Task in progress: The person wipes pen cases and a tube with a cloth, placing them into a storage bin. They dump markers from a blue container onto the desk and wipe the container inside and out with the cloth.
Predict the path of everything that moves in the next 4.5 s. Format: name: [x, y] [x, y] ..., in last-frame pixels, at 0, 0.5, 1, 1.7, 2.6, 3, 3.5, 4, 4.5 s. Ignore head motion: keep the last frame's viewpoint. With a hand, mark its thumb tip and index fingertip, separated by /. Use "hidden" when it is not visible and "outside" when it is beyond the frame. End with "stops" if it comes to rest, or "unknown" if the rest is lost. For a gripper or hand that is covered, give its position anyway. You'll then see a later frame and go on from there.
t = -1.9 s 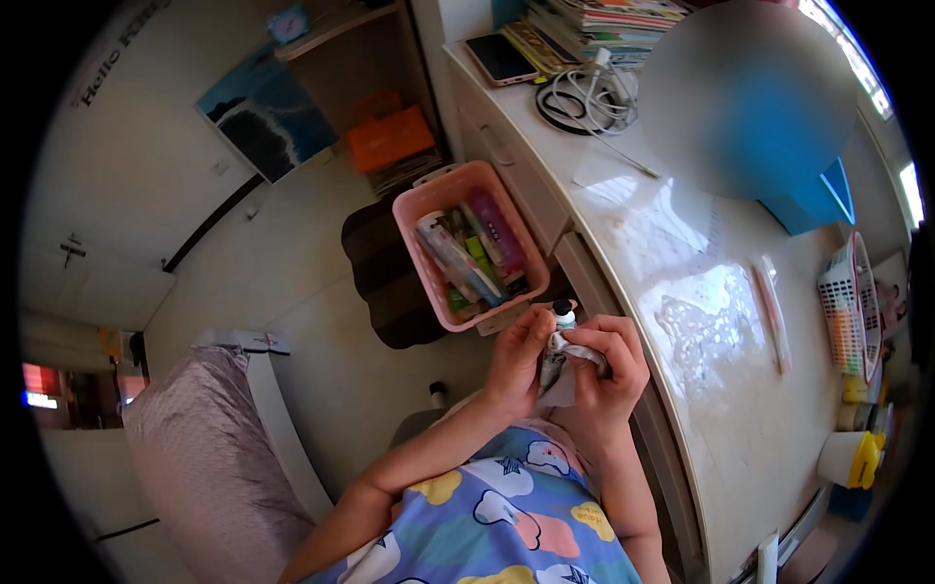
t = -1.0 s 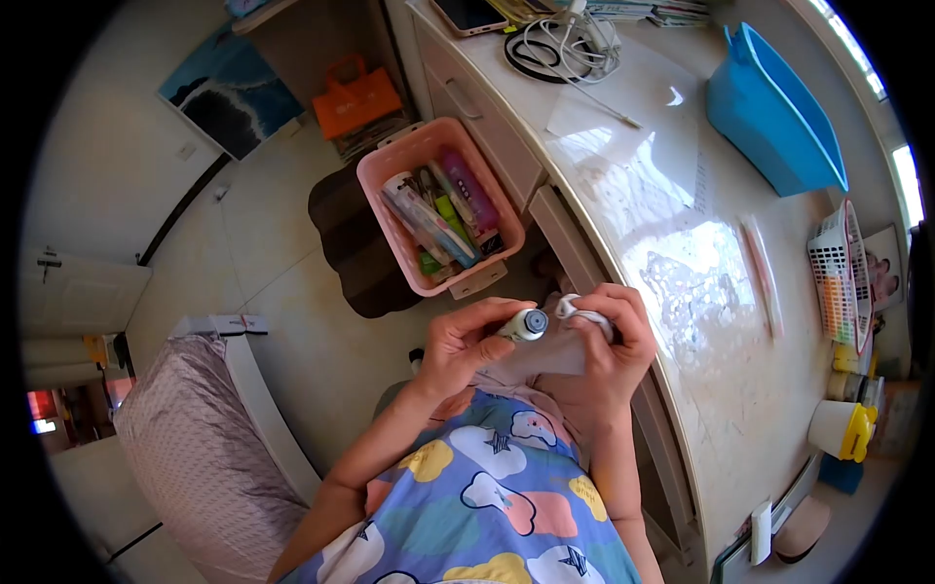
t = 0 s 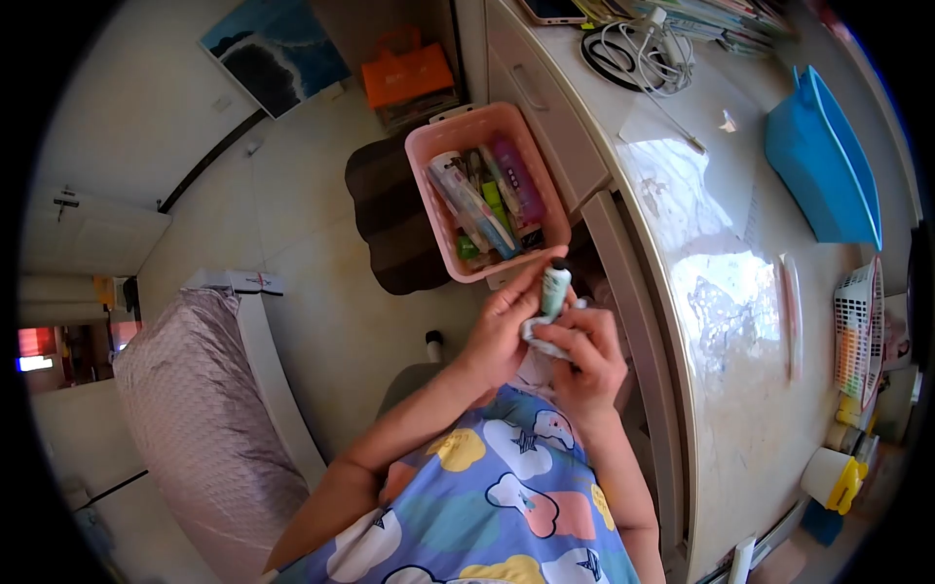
mint green tube with black cap: [554, 295] [538, 295] [534, 341] [512, 297] [527, 308] [541, 331] [488, 249] [525, 230] [547, 234]
white wiping cloth: [544, 342] [528, 324] [548, 299] [511, 351] [555, 357] [565, 325] [563, 316] [557, 306] [587, 313]
left hand: [542, 289]/[559, 251] [521, 278]/[550, 256] [515, 282]/[560, 284] [498, 257]/[534, 245] [505, 252]/[545, 235] [521, 284]/[557, 281] [470, 212]/[473, 210] [507, 232]/[504, 214] [534, 239]/[537, 215]
right hand: [554, 346]/[542, 328] [539, 335]/[527, 318] [562, 307]/[547, 285] [520, 353]/[504, 340] [556, 366]/[551, 349] [567, 325]/[565, 306] [561, 305]/[563, 292] [553, 290]/[555, 278] [588, 304]/[585, 290]

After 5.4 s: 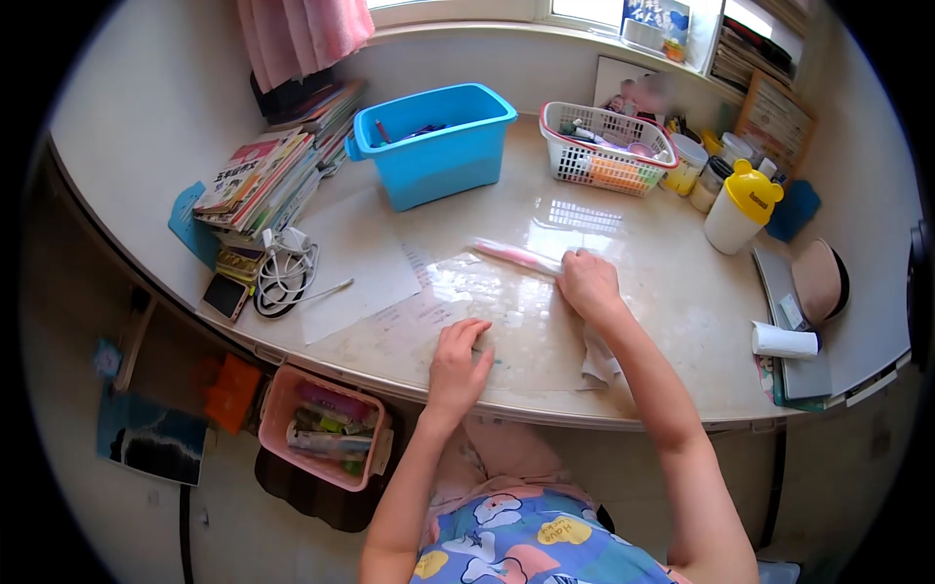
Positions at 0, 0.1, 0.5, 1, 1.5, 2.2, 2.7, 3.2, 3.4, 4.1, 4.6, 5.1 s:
white wiping cloth: [598, 355] [600, 366] [532, 388] [429, 404] [408, 389] [435, 395] [428, 408] [394, 409] [379, 447] [396, 402] [391, 439] [395, 426]
long clear case with pink item inside: [522, 258] [511, 273] [399, 356] [424, 423] [422, 431] [426, 423] [418, 422] [403, 443] [399, 443] [392, 456] [402, 452] [408, 454]
left hand: [489, 350]/[486, 325] [490, 345]/[477, 316] [399, 372]/[400, 342] [407, 438]/[421, 409] [427, 451]/[399, 418] [427, 457]/[406, 427] [417, 452]/[396, 423] [369, 452]/[373, 423] [376, 458]/[380, 429] [365, 481]/[391, 443] [372, 462]/[384, 430] [385, 463]/[396, 430]
right hand: [560, 280]/[570, 272] [548, 292]/[557, 284] [464, 413]/[459, 385] [438, 402]/[413, 393] [425, 413]/[404, 398] [420, 383]/[411, 379] [409, 411]/[401, 389] [404, 417]/[377, 394] [402, 442]/[368, 432] [398, 404]/[372, 369] [409, 435]/[377, 420] [410, 425]/[381, 414]

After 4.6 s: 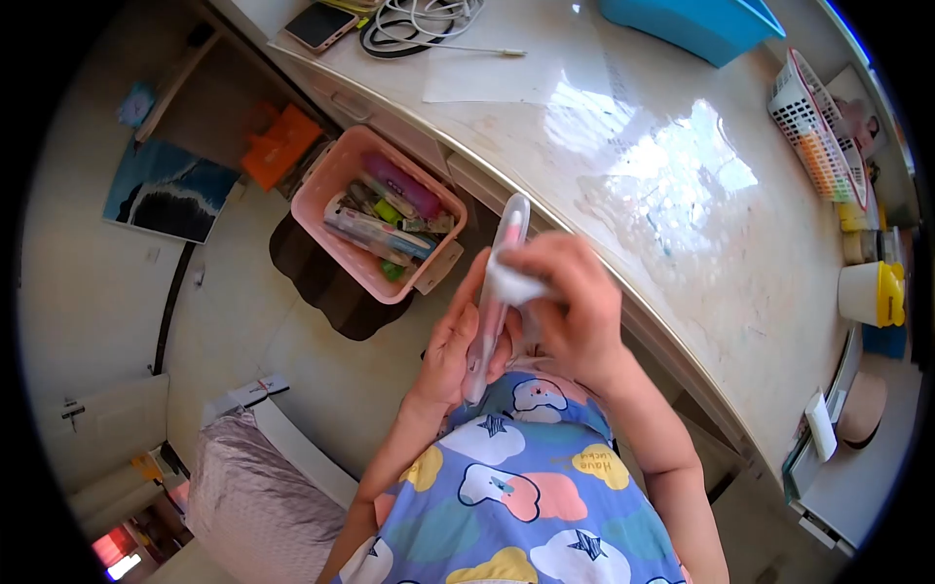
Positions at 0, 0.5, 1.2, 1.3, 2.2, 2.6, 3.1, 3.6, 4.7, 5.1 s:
white wiping cloth: [514, 286] [526, 269] [469, 364] [486, 334] [461, 376] [467, 384] [469, 379] [507, 280] [523, 290] [519, 308]
long clear case with pink item inside: [495, 298] [501, 304] [463, 279] [473, 287] [441, 275] [427, 286] [435, 274] [482, 294] [476, 301] [458, 298]
left hand: [462, 304]/[489, 260] [482, 313]/[504, 266] [442, 286]/[463, 252] [445, 289]/[467, 253] [414, 270]/[449, 240] [401, 262]/[431, 232] [409, 275]/[466, 239] [471, 316]/[496, 288] [461, 331]/[460, 280] [430, 297]/[451, 267]
right hand: [535, 289]/[515, 253] [542, 276]/[521, 246] [494, 359]/[462, 348] [499, 319]/[472, 295] [480, 367]/[450, 360] [487, 382]/[458, 376] [492, 377]/[462, 377] [522, 282]/[499, 262] [510, 287]/[492, 256] [515, 305]/[525, 276]

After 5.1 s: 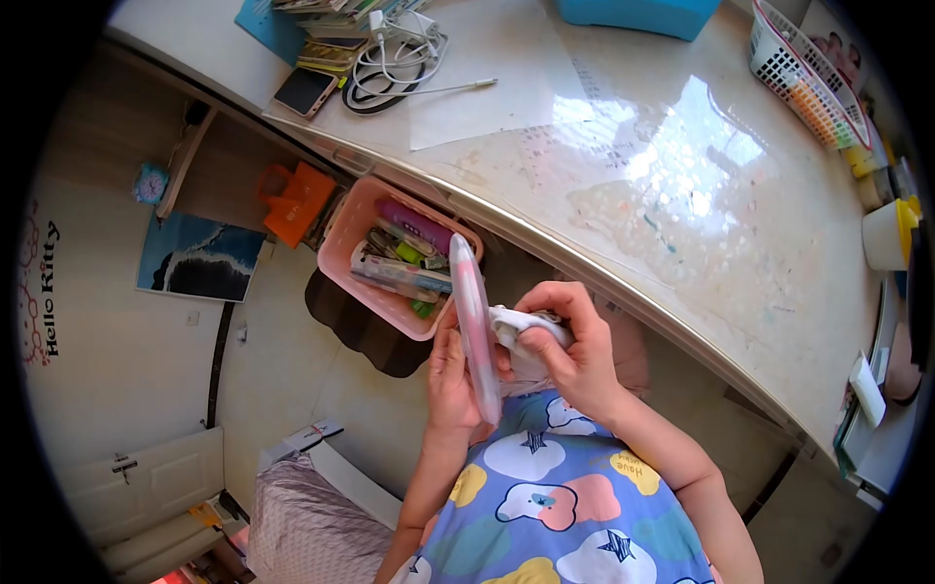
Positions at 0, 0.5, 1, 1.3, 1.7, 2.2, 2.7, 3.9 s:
white wiping cloth: [526, 333] [539, 326] [539, 283] [528, 347] [530, 278] [490, 385] [490, 346] [490, 341]
long clear case with pink item inside: [473, 330] [516, 325] [504, 333] [493, 333] [495, 339] [470, 329] [479, 330] [468, 322]
left hand: [446, 334]/[464, 302] [515, 347]/[511, 298] [500, 361]/[498, 298] [499, 356]/[472, 298] [480, 360]/[494, 307] [454, 332]/[465, 292] [474, 343]/[462, 304] [450, 326]/[448, 287]
right hand: [522, 331]/[527, 302] [541, 324]/[549, 309] [538, 290]/[526, 267] [513, 316]/[502, 290] [525, 263]/[514, 241] [503, 390]/[482, 377] [489, 340]/[478, 320] [482, 353]/[474, 334]

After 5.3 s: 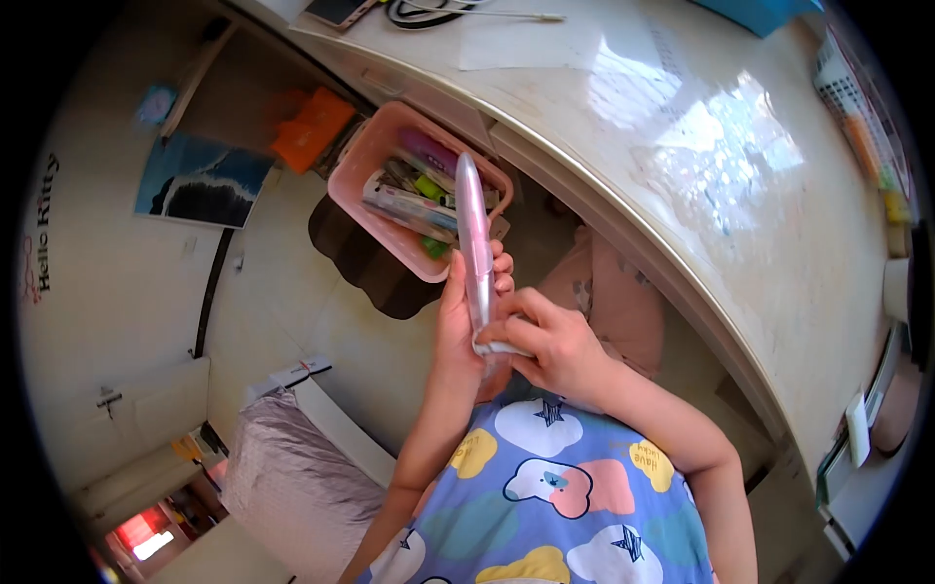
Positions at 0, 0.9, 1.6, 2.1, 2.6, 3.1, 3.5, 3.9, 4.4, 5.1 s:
white wiping cloth: [497, 346] [497, 259] [516, 254] [525, 257] [483, 274] [737, 365] [883, 382] [882, 383] [867, 387] [903, 236]
long clear case with pink item inside: [475, 253] [404, 194] [780, 161] stops
pink storage bin: [413, 191] [413, 191] [413, 191] [427, 227] [400, 260] [427, 203] [847, 278] [874, 283] [865, 231] [837, 81]
left hand: [447, 250]/[491, 236] [454, 219]/[445, 194] [421, 231]/[387, 210] [409, 273]/[406, 262] [357, 321]/[350, 289] [229, 402]/[222, 268] [816, 344]/[819, 172] [880, 259]/[858, 176] [820, 134]/[805, 91] outside
right hand: [497, 357]/[485, 340] [487, 261]/[479, 233] [506, 249]/[504, 214] [510, 252]/[524, 223] [457, 267]/[463, 241] [709, 412]/[699, 277] [894, 377]/[884, 346] [892, 380]/[887, 353] [875, 380]/[870, 357] [882, 229]/[895, 217]

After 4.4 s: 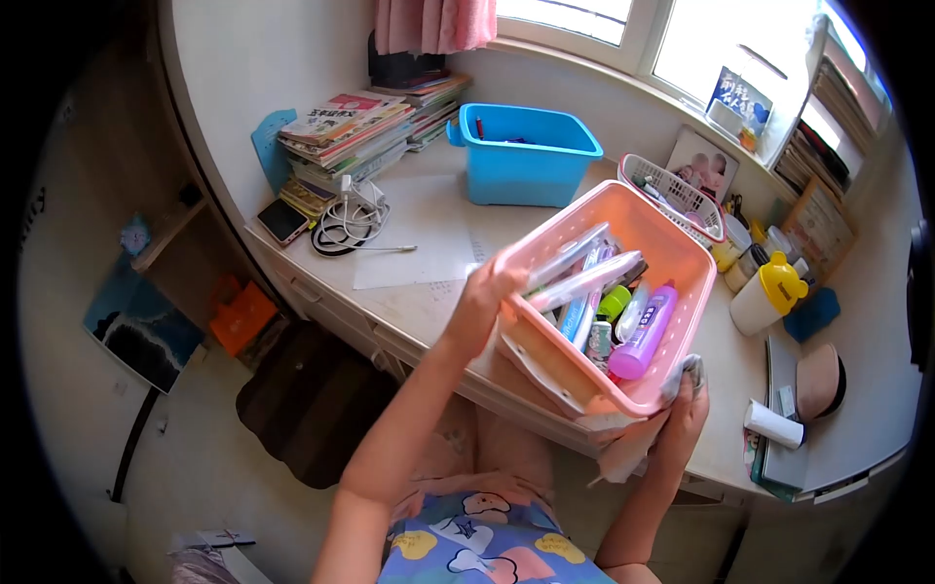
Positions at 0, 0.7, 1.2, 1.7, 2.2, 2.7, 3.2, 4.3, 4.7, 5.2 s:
white wiping cloth: [679, 383] [661, 276] [709, 281] [701, 276] [748, 343] [665, 268] [661, 261] [785, 187] [641, 85] [607, 136]
pink storage bin: [605, 299] [572, 221] [593, 262] [597, 236] [668, 256] [672, 220] [672, 221] [650, 119] [569, 62] [555, 105]
blue container of markers: [526, 153] [526, 153] [526, 153] [526, 153] [526, 153] [513, 163] [469, 179] [463, 193] stops
left hand: [518, 272]/[531, 248] [514, 173]/[543, 178] [537, 138]/[542, 122] [514, 207]/[501, 202] [610, 183]/[608, 177] [533, 182]/[525, 173] [513, 190]/[517, 186] [571, 92]/[569, 84] [491, 59]/[494, 46] [494, 99]/[496, 86]
right hand: [682, 373]/[669, 365] [642, 286]/[652, 270] [700, 282]/[709, 273] [701, 275]/[708, 263] [742, 343]/[755, 327] [650, 280]/[641, 255] [665, 269]/[659, 245] [775, 177]/[780, 173] [636, 81]/[646, 75] [604, 133]/[614, 126]

